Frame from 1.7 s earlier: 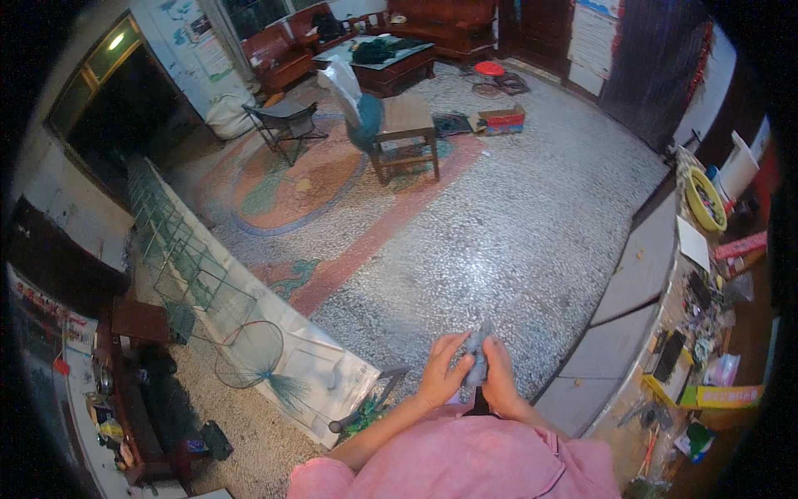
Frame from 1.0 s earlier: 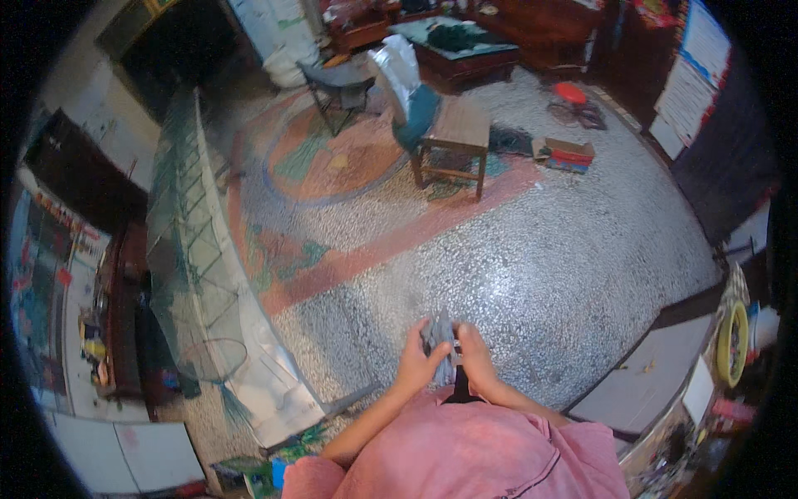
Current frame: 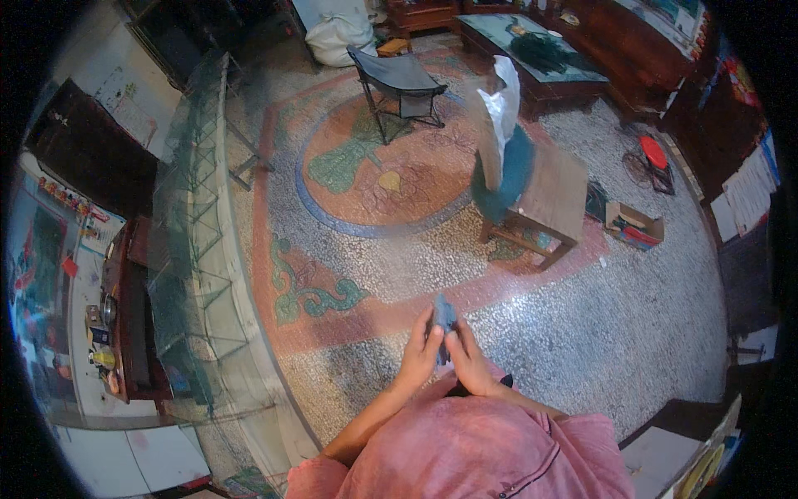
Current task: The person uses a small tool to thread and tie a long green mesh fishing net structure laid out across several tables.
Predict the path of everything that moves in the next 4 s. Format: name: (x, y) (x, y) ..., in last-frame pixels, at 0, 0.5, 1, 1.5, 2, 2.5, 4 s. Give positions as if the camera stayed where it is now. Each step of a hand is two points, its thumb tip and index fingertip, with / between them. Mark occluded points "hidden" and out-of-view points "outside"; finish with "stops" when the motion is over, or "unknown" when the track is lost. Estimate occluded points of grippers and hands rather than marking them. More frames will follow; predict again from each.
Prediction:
gray work glove: (444, 322) (398, 193) (372, 117) (403, 54) (436, 27) (480, 29) (440, 4)
left hand: (440, 331)/(434, 311) (370, 191)/(376, 188) (368, 113)/(371, 117) (396, 53)/(398, 52) (437, 27)/(432, 26) (479, 27)/(479, 28) (433, 2)/(438, 3)
right hand: (449, 335)/(451, 316) (400, 185)/(392, 192) (379, 115)/(386, 117) (409, 52)/(404, 60) (445, 24)/(439, 30) (483, 29)/(484, 33) outside

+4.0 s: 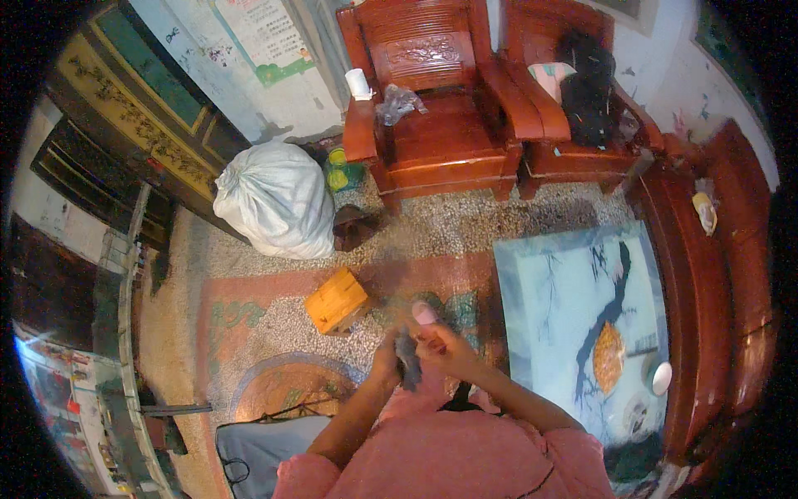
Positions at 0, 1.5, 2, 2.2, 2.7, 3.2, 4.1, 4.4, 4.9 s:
gray work glove: (407, 359) (332, 188) (335, 167) (330, 159) (364, 257) (465, 338) (380, 494) outside outside
white toilet paper roll: (358, 84) (358, 84) (332, 88) (313, 126) (320, 243) (398, 365) (335, 498) outside outside
left hand: (390, 325)/(409, 332) (314, 190)/(321, 187) (317, 166)/(328, 167) (307, 153)/(316, 162) (320, 247)/(318, 282) (412, 371)/(414, 400) outside outside outside
right hand: (421, 354)/(422, 329) (355, 90)/(361, 70) (338, 80)/(343, 77) (323, 112)/(321, 119) (314, 212)/(304, 226) (379, 300)/(372, 329) (333, 495)/outside outside outside

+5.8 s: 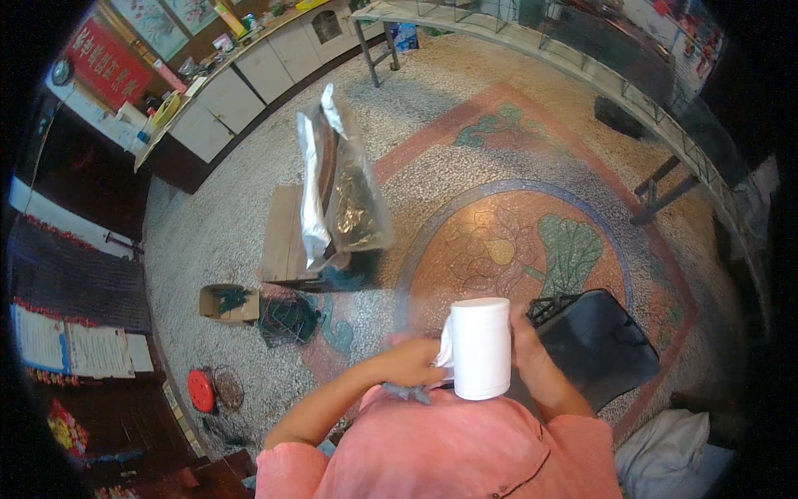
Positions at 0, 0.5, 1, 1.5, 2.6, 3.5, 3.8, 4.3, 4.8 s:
gray work glove: (407, 393) (448, 268) (424, 156) (371, 66) (286, 38) (276, 19) (269, 13) (270, 5) (279, 10)
white toilet paper roll: (481, 348) (524, 229) (481, 97) (469, 39) (350, 27) (302, 7) (291, 6) stops
strip of white tissue: hidden hidden hidden (410, 61) (298, 31) (287, 15) (277, 10) (277, 3) outside
left hand: (446, 377)/(447, 367) (479, 256)/(475, 258) (445, 135)/(451, 144) (368, 60)/(377, 64) (285, 34)/(288, 33) (276, 17)/(279, 16) (271, 11)/(273, 11) (270, 4)/(271, 4) (278, 6)/(283, 6)
right hand: (520, 304)/(469, 304) (558, 192)/(519, 198) (491, 69)/(467, 97) (468, 24)/(451, 42) (359, 15)/(355, 24) (301, 7)/(308, 5) (291, 8)/(296, 3) (287, 12)/(291, 6) outside

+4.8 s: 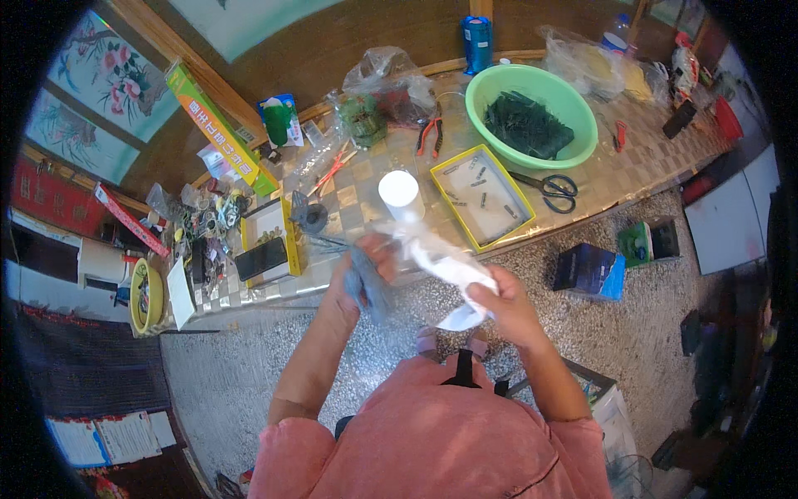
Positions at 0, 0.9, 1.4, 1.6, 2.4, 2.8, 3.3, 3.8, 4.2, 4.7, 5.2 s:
gray work glove: (367, 282) (367, 217) (367, 217) (367, 217) hidden hidden hidden hidden hidden hidden hidden
strip of white tissue: (451, 269) (528, 297) (580, 293) (633, 313) (728, 352) hidden hidden hidden hidden hidden hidden
left hand: (366, 236)/(390, 235) (336, 188)/(332, 195) (557, 312)/(563, 285) (595, 332)/(603, 303) (729, 324)/(733, 312) unknown
right hand: (469, 290)/(467, 276) (539, 302)/(541, 289) (581, 310)/(587, 298) (622, 322)/(627, 318) (716, 377)/(722, 380) unknown

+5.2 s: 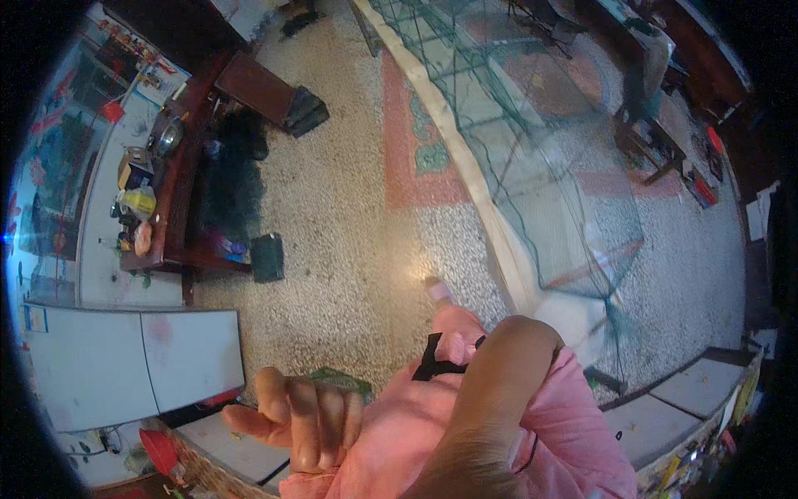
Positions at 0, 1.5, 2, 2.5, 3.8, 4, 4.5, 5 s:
strip of white tissue: hidden (236, 35) outside outside (376, 134) hidden hidden hidden
left hand: (224, 406)/(273, 410) (229, 57)/(250, 50) (280, 2)/(299, 0) outside outside/(328, 1) (324, 3)/(331, 6) (327, 8)/(333, 10) (335, 13)/(339, 15)
right hand: outside (255, 28)/(252, 31) (379, 1)/(381, 4) (375, 5)/(376, 8) (378, 130)/(378, 134) (347, 139)/(347, 145) (349, 120)/(356, 124) (341, 104)/(353, 111)

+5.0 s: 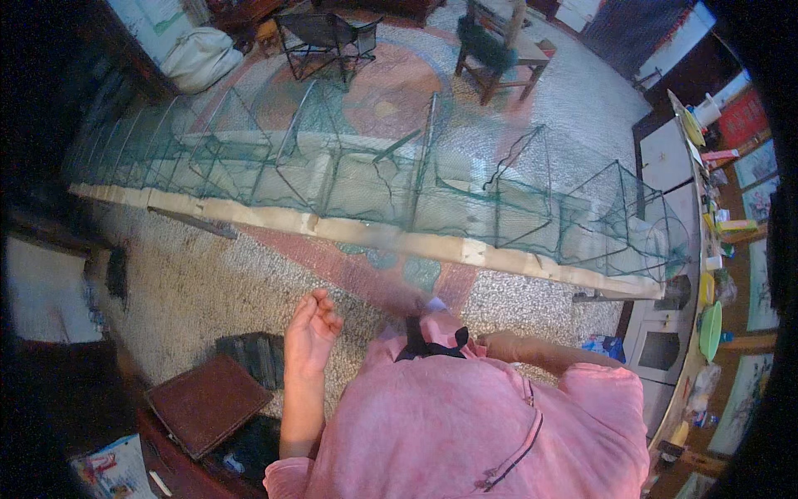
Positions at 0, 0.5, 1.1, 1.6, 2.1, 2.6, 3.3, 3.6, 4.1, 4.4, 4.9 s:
dark green netting needle: (397, 146) (397, 146) (397, 146) (397, 146) (397, 146) (397, 146) (397, 146) (397, 146) (397, 146) (396, 144) (400, 109)
left hand: (309, 299)/(318, 294) (317, 297)/(326, 292) (322, 310)/(328, 305) (314, 316)/(320, 310) (317, 321)/(320, 315) (439, 292)/(435, 297) (447, 322)/(452, 322) (430, 297)/(433, 298) (379, 260)/(386, 253) (364, 258)/(375, 253) (347, 228)/(358, 223)
right hand: (477, 363)/(477, 351) (488, 364)/(484, 362) (481, 363)/(474, 358) (465, 345)/(467, 346) (484, 348)/(481, 346) (485, 326)/(480, 325) (457, 340)/(454, 335) (458, 340)/(459, 334) (485, 317)/(486, 315) (397, 166)/(390, 154) (403, 105)/(409, 97)

